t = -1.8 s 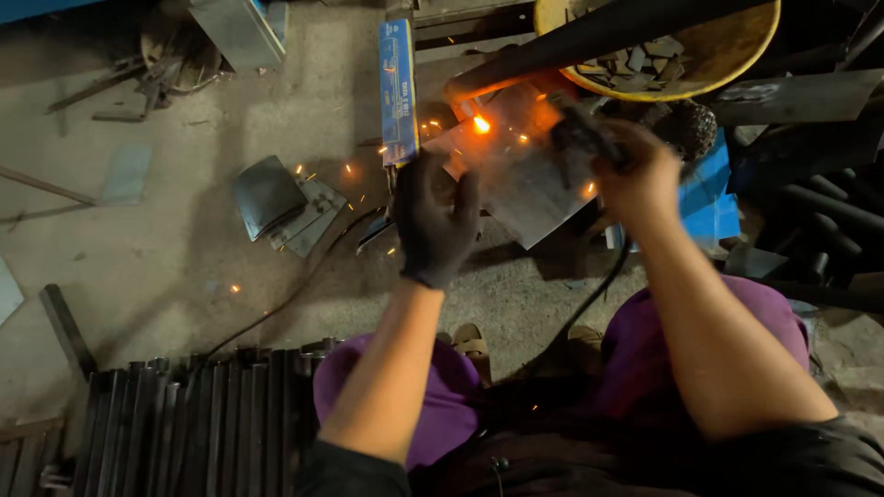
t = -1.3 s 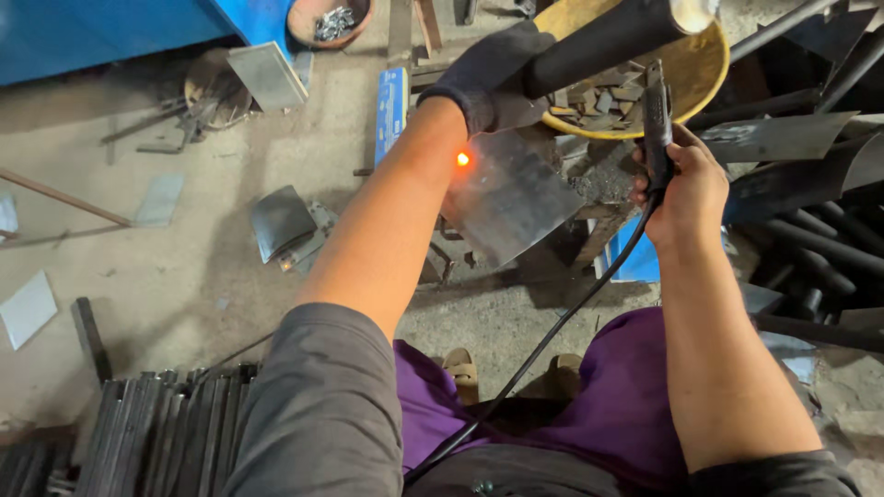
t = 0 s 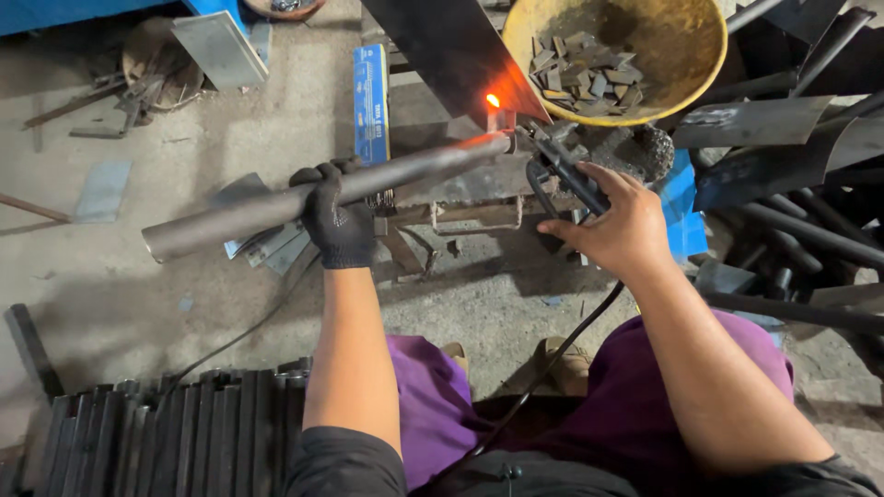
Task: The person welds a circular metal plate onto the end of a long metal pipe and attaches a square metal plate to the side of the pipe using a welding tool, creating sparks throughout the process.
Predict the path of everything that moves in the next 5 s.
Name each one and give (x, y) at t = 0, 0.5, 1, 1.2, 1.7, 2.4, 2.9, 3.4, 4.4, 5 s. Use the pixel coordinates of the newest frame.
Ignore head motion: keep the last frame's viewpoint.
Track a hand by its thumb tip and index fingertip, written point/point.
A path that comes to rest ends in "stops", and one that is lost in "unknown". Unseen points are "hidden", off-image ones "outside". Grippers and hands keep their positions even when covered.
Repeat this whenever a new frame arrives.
left hand: (333, 178)/(313, 172) (339, 191)/(317, 176) (344, 190)/(321, 179) (344, 193)/(322, 179) (345, 193)/(322, 178) (345, 195)/(325, 181) (347, 194)/(326, 180) (347, 196)/(325, 182) (349, 195)/(326, 181) (354, 183)/(332, 171)
right hand: (544, 230)/(586, 164) (537, 226)/(579, 165) (531, 219)/(574, 160) (532, 219)/(576, 160) (530, 219)/(574, 157) (531, 224)/(571, 160) (530, 222)/(571, 159) (527, 223)/(563, 161) (529, 223)/(571, 162) (550, 227)/(583, 166)

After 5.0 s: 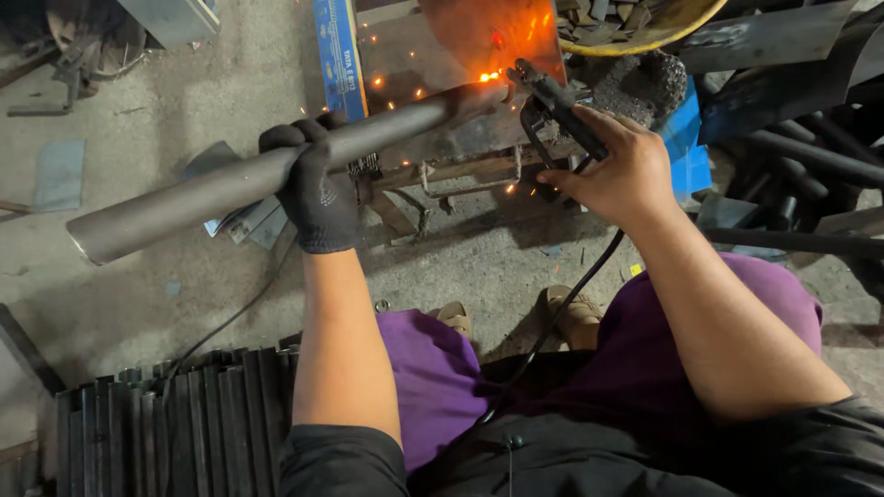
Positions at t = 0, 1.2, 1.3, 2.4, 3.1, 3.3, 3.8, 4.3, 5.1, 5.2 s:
metal pipe with welded plate: (354, 141) (388, 151) (389, 150) (380, 142) (381, 131) (381, 121) (377, 109) stops
black welding electrode holder: (561, 113) (562, 105) (563, 104) (561, 112) (559, 128) (555, 124) (545, 128) stops
left hand: (322, 149)/(296, 137) (402, 140)/(367, 137) (399, 139)/(366, 136) (384, 125)/(354, 120) (383, 103)/(357, 92) (390, 93)/(367, 91) (382, 73)/(362, 76) (378, 64)/(365, 75) stops
right hand: (544, 181)/(577, 109) (545, 165)/(578, 95) (545, 165)/(579, 95) (545, 165)/(583, 97) (539, 171)/(577, 102) (538, 171)/(577, 105) (535, 177)/(560, 128) stops

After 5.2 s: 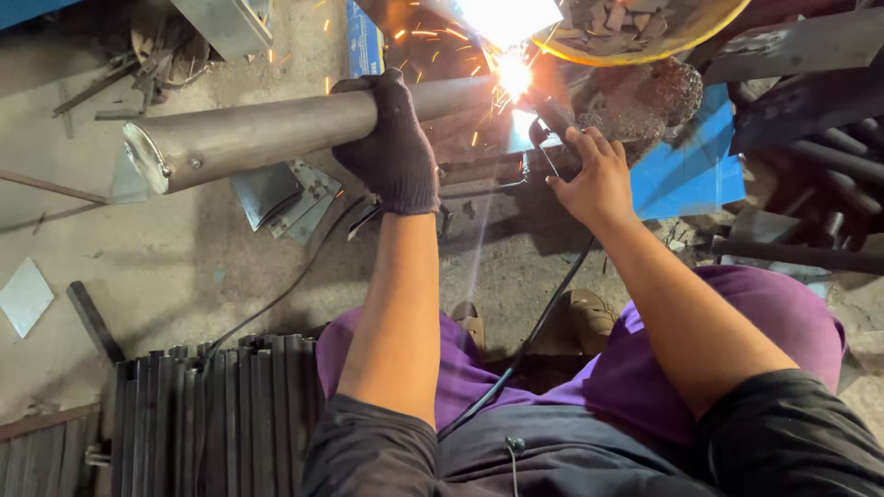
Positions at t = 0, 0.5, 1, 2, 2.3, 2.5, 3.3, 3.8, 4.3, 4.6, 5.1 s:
metal pipe with welded plate: (387, 108) (387, 100) (387, 84) (388, 83) (388, 85) (386, 88) (386, 92) (387, 110) (394, 129) (381, 138) (381, 159)
black welding electrode holder: (552, 133) (553, 134) (551, 133) (553, 133) (552, 133) (551, 133) (549, 135) (660, 69) (682, 48) (648, 79) (573, 132)
left hand: (389, 73)/(376, 82) (392, 62)/(380, 74) (386, 39)/(379, 55) (385, 39)/(379, 52) (386, 41)/(379, 55) (386, 42)/(379, 55) (383, 50)/(373, 63) (377, 79)/(366, 88) (408, 120)/(391, 111) (351, 146)/(345, 137) (322, 174)/(336, 161)
right hand: (552, 180)/(572, 131) (552, 181)/(570, 133) (549, 183)/(566, 134) (549, 183)/(567, 134) (548, 184)/(565, 135) (549, 183)/(565, 136) (545, 185)/(562, 136) (683, 81)/(655, 70) (695, 66)/(660, 69) (654, 97)/(640, 73) (564, 175)/(595, 115)

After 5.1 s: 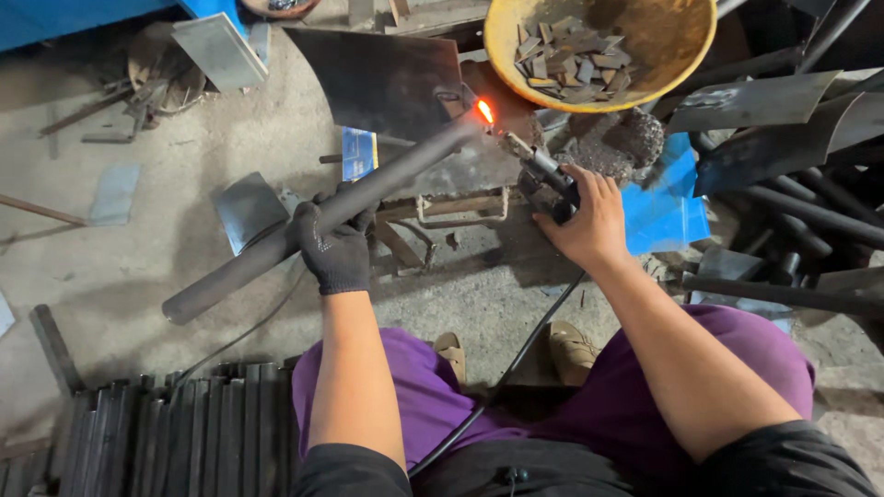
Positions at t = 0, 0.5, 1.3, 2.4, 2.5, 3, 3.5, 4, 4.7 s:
metal pipe with welded plate: (365, 193) (362, 198) (365, 198) (468, 120) (469, 118) (456, 107) (448, 102) stops
black welding electrode holder: (547, 177) (547, 169) (551, 175) (704, 113) (712, 114) (726, 132) (637, 147) (635, 132) (632, 114)
left hand: (305, 209)/(319, 197) (313, 207)/(313, 202) (321, 211)/(318, 193) (443, 14)/(420, 19) outside/(422, 4) outside (310, 148)/(310, 154) (346, 184)/(344, 185) (325, 317)/(326, 314)
right hand: (539, 216)/(567, 163) (537, 214)/(565, 163) (538, 210)/(566, 163) (701, 119)/(691, 119) (719, 121)/(692, 126) (686, 172)/(709, 121) (614, 165)/(649, 129) (608, 167)/(640, 138) (601, 150)/(622, 123)

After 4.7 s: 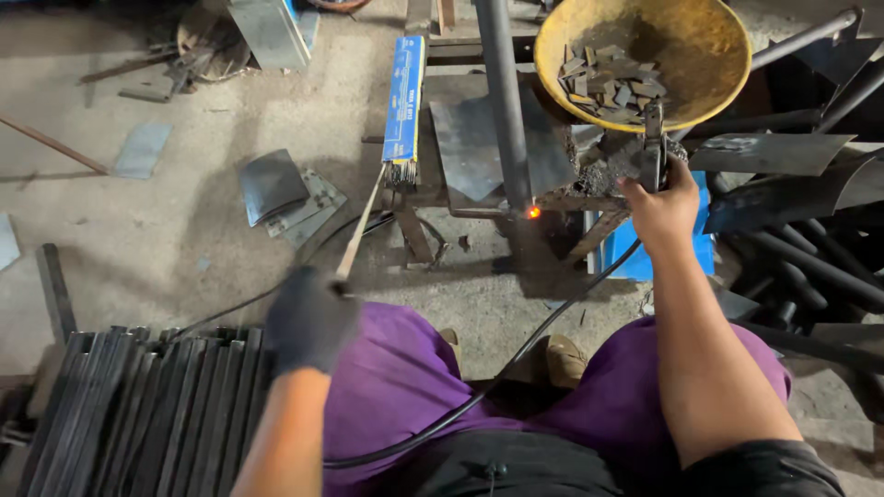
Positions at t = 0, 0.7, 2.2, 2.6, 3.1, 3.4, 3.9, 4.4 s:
metal pipe with welded plate: (506, 108) (506, 108) (502, 82) (489, 112) (484, 92) (498, 75) (447, 231) (487, 259)
black welding electrode holder: (655, 152) (639, 216) (756, 216) (757, 216) (782, 225) (840, 232) (802, 244) (669, 232)
thin welding rod: (360, 226) (520, 235) (742, 80) (726, 80) (798, 84) (870, 85) (668, 119) (571, 152)
left hand: (345, 290)/(344, 289) (487, 271)/(487, 263) (507, 8)/(449, 0) (503, 3)/outside (546, 52)/(554, 11) (519, 75)/(518, 45) (465, 255)/(451, 241) (501, 301)/(500, 287)
right hand: (622, 180)/(644, 159) (619, 239)/(641, 209) (767, 201)/(748, 206) (763, 201)/(747, 202) (800, 207)/(781, 207) (853, 226)/(833, 213) (727, 282)/(808, 231) (618, 272)/(685, 213)

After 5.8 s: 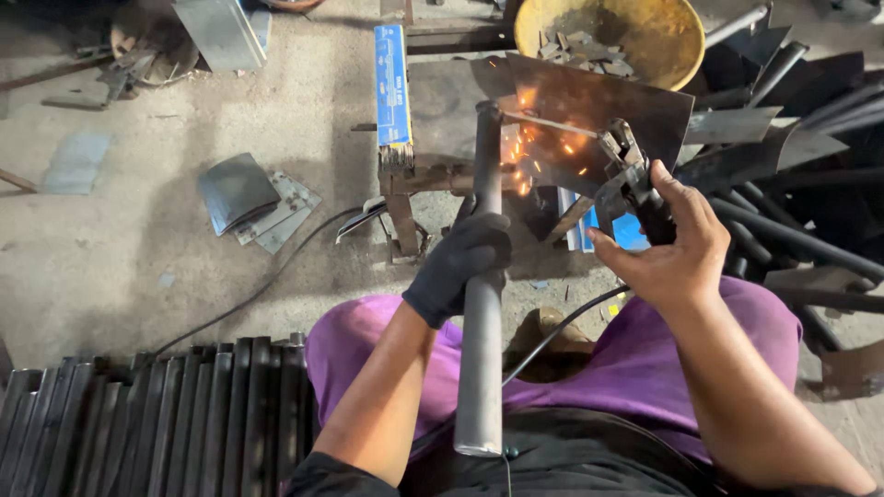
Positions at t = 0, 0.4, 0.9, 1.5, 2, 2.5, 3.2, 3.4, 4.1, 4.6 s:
black welding electrode holder: (635, 186) (695, 161) (665, 173) (645, 186) (589, 215) (645, 168) (647, 163) (646, 162) (657, 149) (649, 148)
thin welding rod: (552, 123) (599, 113) (573, 117) (553, 125) (519, 160) (551, 119) (551, 114) (552, 114) stops
left hand: (501, 276)/(507, 261) (500, 269)/(502, 253) (486, 207)/(486, 193) (494, 205)/(492, 187) (476, 206)/(480, 181) (480, 211)/(488, 189) (490, 219)/(482, 199) (482, 207)/(484, 184) (483, 223)/(489, 201) (483, 218)/(477, 191)
right hand: (599, 229)/(657, 168) (651, 191)/(708, 153) (618, 215)/(683, 165) (615, 231)/(668, 181) (578, 246)/(601, 199) (605, 226)/(661, 156) (606, 217)/(667, 149) (603, 219)/(662, 149) (616, 205)/(675, 134) (610, 208)/(670, 131)

